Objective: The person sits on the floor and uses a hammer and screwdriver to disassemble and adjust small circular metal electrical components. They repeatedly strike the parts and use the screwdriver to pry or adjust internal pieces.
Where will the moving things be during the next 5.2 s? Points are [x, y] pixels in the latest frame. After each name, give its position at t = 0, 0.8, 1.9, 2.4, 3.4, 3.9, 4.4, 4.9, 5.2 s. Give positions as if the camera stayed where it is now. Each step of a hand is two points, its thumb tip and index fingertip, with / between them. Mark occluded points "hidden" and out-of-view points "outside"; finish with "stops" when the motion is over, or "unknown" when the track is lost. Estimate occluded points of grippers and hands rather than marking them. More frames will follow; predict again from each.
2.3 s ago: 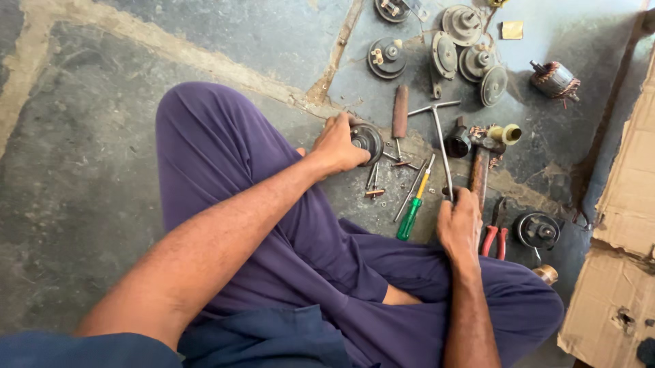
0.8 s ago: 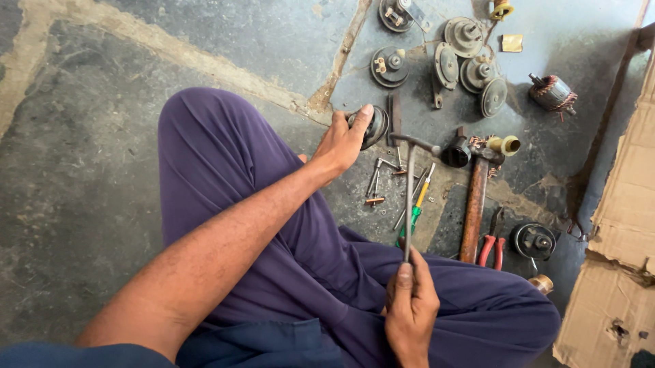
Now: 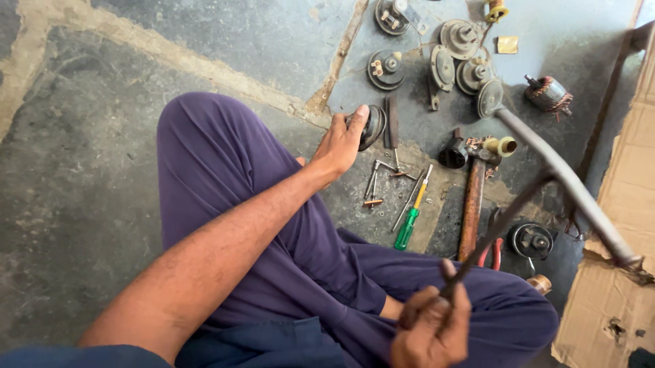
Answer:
black round horn unit: [368, 127] [369, 123] [373, 125] [366, 132] [361, 127] [370, 124] [361, 124] [364, 135] [365, 141]
T-handle socket wrench: [507, 220] [521, 225] [443, 207] [507, 211] [398, 197] [437, 204] [441, 204] [458, 162] [453, 161]
left hand: [362, 109]/[350, 119] [359, 109]/[355, 113] [364, 112]/[358, 114] [354, 111]/[351, 116] [356, 111]/[355, 117] [362, 111]/[357, 117] [357, 109]/[346, 117] [370, 125]/[365, 148] [381, 138]/[344, 130]
right hand: [431, 288]/[443, 260] [450, 292]/[476, 269] [411, 284]/[431, 260] [433, 291]/[455, 269] [396, 274]/[412, 249] [398, 285]/[420, 257] [405, 276]/[429, 250] [465, 206]/[472, 195] [453, 208]/[475, 186]

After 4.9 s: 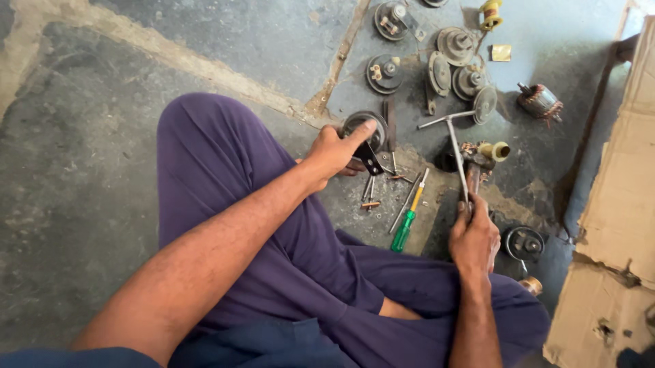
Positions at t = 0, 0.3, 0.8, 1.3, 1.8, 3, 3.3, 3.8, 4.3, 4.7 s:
black round horn unit: [364, 135] [365, 141] [369, 158] [368, 170] [368, 179] [367, 181] [366, 175] [366, 174] [367, 172] [365, 166]
T-handle socket wrench: [458, 162] [456, 160] [430, 164] stops
green and yellow screwdriver: [410, 214] [410, 214] [422, 210] [415, 198] [395, 183] [387, 189] [376, 181] [389, 191] [381, 186] [375, 192]
left hand: [370, 125]/[365, 148] [381, 138]/[344, 130] [374, 177]/[356, 135] [367, 188]/[369, 155] [362, 189]/[360, 164] [357, 184]/[356, 159] [364, 183]/[353, 171] [357, 180]/[355, 151] [364, 178]/[365, 146] [355, 172]/[357, 156]
right hand: [466, 206]/[474, 195] [454, 209]/[477, 186] [406, 218]/[428, 205] [407, 212]/[413, 190] [395, 196]/[395, 180] [384, 195]/[384, 178] [371, 213]/[379, 183] [383, 202]/[387, 182] [378, 202]/[383, 182] [364, 211]/[376, 185]

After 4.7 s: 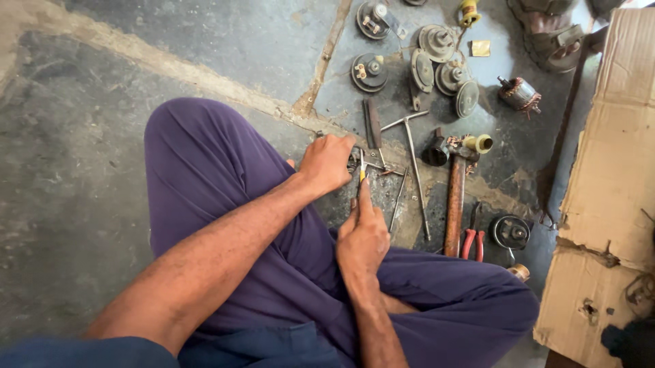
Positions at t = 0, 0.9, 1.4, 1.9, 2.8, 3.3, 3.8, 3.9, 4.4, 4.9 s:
black round horn unit: [353, 162] [343, 205] [355, 187] [356, 203] [359, 186] [359, 189] [364, 201] [366, 203] [371, 186] [371, 187]
green and yellow screwdriver: [362, 187] [373, 184] [378, 215] [390, 180] [385, 211] [384, 209] [431, 217] [434, 218] [424, 228] [426, 231]
left hand: [344, 168]/[345, 152] [349, 212]/[346, 193] [350, 205]/[349, 178] [360, 211]/[349, 193] [351, 203]/[351, 174] [347, 207]/[349, 180] [356, 220]/[361, 194] [358, 224]/[367, 193] [370, 215]/[372, 169] [366, 211]/[380, 170]
right hand: [354, 206]/[365, 180] [361, 200]/[378, 173] [373, 219]/[378, 197] [381, 204]/[397, 177] [384, 215]/[387, 199] [387, 215]/[386, 199] [437, 212]/[417, 208] [440, 210]/[423, 210] [420, 237]/[427, 219] [425, 241]/[431, 221]

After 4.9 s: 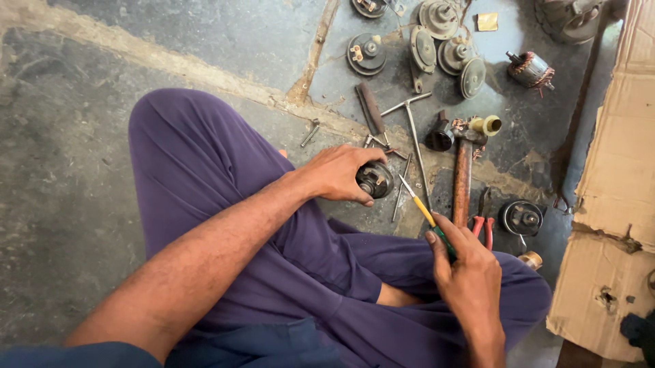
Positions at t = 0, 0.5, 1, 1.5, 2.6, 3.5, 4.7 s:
black round horn unit: [374, 180] [374, 182] [396, 175] [380, 155] [379, 161] [381, 177] [377, 187]
green and yellow screwdriver: [432, 224] [420, 223] [420, 230] [427, 222] [410, 201] [416, 218] [409, 234]
left hand: [369, 205]/[382, 162] [369, 202]/[381, 164] [396, 195]/[398, 155] [394, 138]/[389, 145] [393, 145]/[383, 141] [402, 172]/[390, 165] [395, 207]/[386, 167]
right hand: [431, 234]/[437, 213] [421, 239]/[425, 221] [419, 239]/[421, 227] [427, 238]/[436, 208] [404, 221]/[415, 195] [415, 232]/[421, 209] [400, 236]/[408, 213]

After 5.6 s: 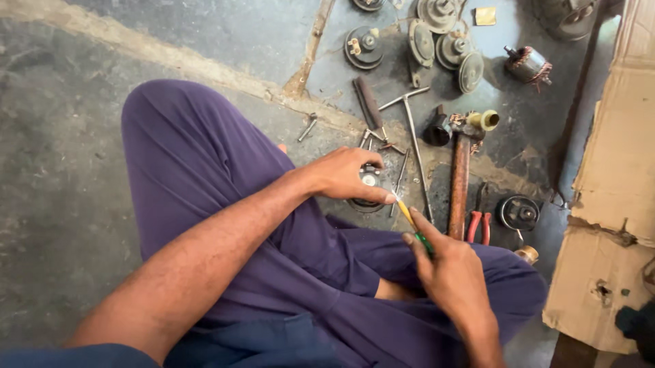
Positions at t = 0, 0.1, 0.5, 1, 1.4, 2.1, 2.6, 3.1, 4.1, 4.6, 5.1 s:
black round horn unit: [367, 188] [367, 191] [358, 203] [369, 165] [370, 165] [365, 181] [368, 166] [369, 159] [361, 176] [365, 164] [364, 151]
green and yellow screwdriver: [416, 230] [417, 230] [415, 239] [406, 242] [403, 238] [386, 238] [383, 232] [394, 227] [385, 241] [368, 236] [349, 217]
left hand: [387, 202]/[379, 169] [382, 207]/[378, 172] [371, 220]/[373, 188] [389, 164]/[376, 151] [390, 167]/[375, 153] [385, 189]/[360, 175] [385, 156]/[357, 168] [392, 169]/[373, 139] [379, 199]/[371, 158] [382, 191]/[362, 145] [386, 172]/[362, 138]
right hand: [406, 240]/[412, 209] [413, 241]/[415, 211] [415, 252]/[413, 222] [407, 252]/[412, 231] [412, 241]/[397, 242] [388, 248]/[388, 229] [375, 237]/[382, 217] [385, 235]/[391, 214] [386, 252]/[380, 229] [369, 240]/[364, 219] [347, 214]/[344, 208]

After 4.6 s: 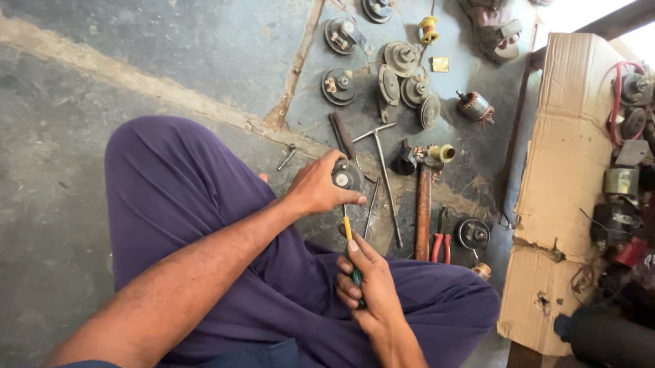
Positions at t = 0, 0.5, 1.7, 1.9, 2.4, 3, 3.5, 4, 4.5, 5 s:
black round horn unit: [346, 178] [344, 166] [348, 182] [349, 181] [337, 182] [332, 175] [358, 169] [362, 173] [364, 189] [361, 198]
green and yellow screwdriver: [350, 243] [333, 226] [362, 232] [359, 231] [351, 223] [344, 215] [392, 236] [402, 231] [406, 230] [401, 223]
left hand: [362, 201]/[343, 161] [365, 184]/[342, 155] [369, 191]/[353, 167] [369, 181]/[350, 161] [364, 169]/[330, 158] [360, 161]/[319, 152] [373, 155]/[351, 147] [385, 189]/[358, 161] [373, 214]/[369, 165] [359, 221]/[368, 178]
right hand: [352, 246]/[346, 228] [331, 223]/[328, 218] [362, 240]/[351, 224] [357, 236]/[349, 221] [351, 230]/[344, 226] [344, 225]/[346, 211] [387, 243]/[393, 222] [396, 235]/[401, 215] [407, 239]/[401, 224] [410, 245]/[402, 211]

